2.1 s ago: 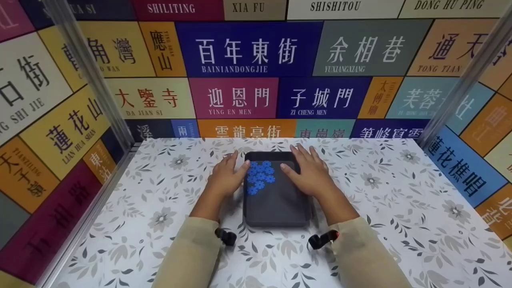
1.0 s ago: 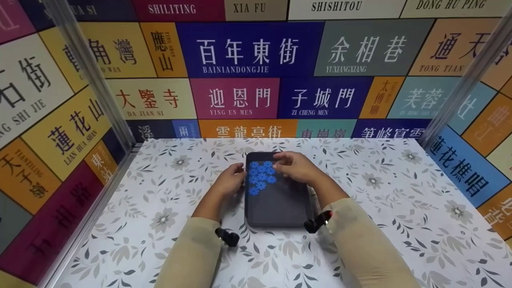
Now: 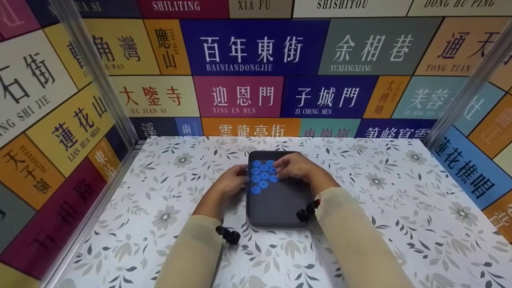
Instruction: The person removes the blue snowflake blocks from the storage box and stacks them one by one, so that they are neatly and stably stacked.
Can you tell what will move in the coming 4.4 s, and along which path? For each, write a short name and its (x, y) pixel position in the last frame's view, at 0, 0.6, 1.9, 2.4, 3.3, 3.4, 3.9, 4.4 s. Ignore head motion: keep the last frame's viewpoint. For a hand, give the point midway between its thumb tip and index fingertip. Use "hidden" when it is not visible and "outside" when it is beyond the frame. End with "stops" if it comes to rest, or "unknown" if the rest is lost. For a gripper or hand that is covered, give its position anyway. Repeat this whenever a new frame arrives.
blue snowflake block: (273, 178) (273, 178) (270, 170) (283, 152) (317, 168) (317, 169) (319, 175) (319, 175)
right hand: (280, 168) (280, 173) (279, 161) (291, 146) (325, 161) (326, 162) (328, 168) (327, 168)

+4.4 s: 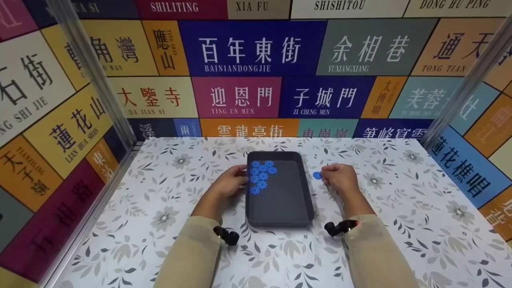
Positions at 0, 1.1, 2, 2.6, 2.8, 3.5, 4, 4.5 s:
right hand: (326, 168) (305, 157) (282, 151) (279, 158) stops

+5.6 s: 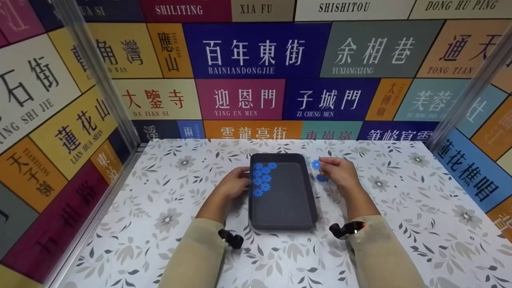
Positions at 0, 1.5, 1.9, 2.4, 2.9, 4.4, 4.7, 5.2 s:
blue snowflake block: (316, 165) (322, 177) stops
right hand: (324, 158) (330, 170) (330, 169) (320, 159) (295, 153) (280, 159) stops

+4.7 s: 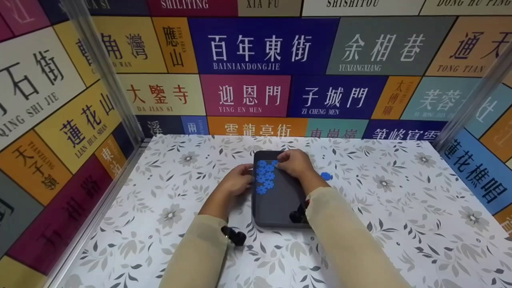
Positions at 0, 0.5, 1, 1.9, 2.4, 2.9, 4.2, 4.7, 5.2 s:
blue snowflake block: (274, 163) (277, 162) (277, 158) (307, 146) (325, 160) (326, 172) stops
right hand: (283, 158) (283, 158) (284, 152) (315, 139) (333, 153) (335, 165) (335, 166) (321, 159) (302, 155)

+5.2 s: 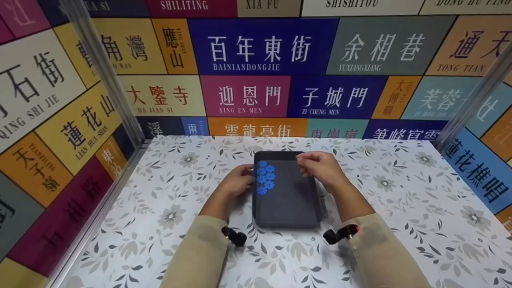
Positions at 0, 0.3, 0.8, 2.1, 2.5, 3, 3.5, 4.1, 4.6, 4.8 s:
blue snowflake block: (270, 185) (270, 185) (270, 185) (270, 185) (270, 185) (269, 184) (269, 180) (279, 161) (314, 164) (324, 162)
right hand: (302, 155) (289, 151) (276, 150) (276, 179) (275, 180) (278, 178) (276, 172) (287, 154) (322, 156) (330, 156)

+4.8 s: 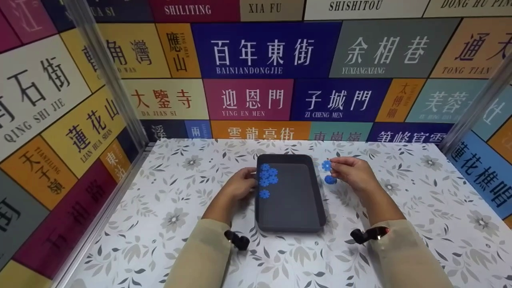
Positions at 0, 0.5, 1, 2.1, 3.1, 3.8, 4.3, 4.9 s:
blue snowflake block: (327, 166) (330, 176) stops
right hand: (334, 160) (339, 169) (339, 170) (334, 163) (290, 145) (281, 157) (278, 170) (279, 176)

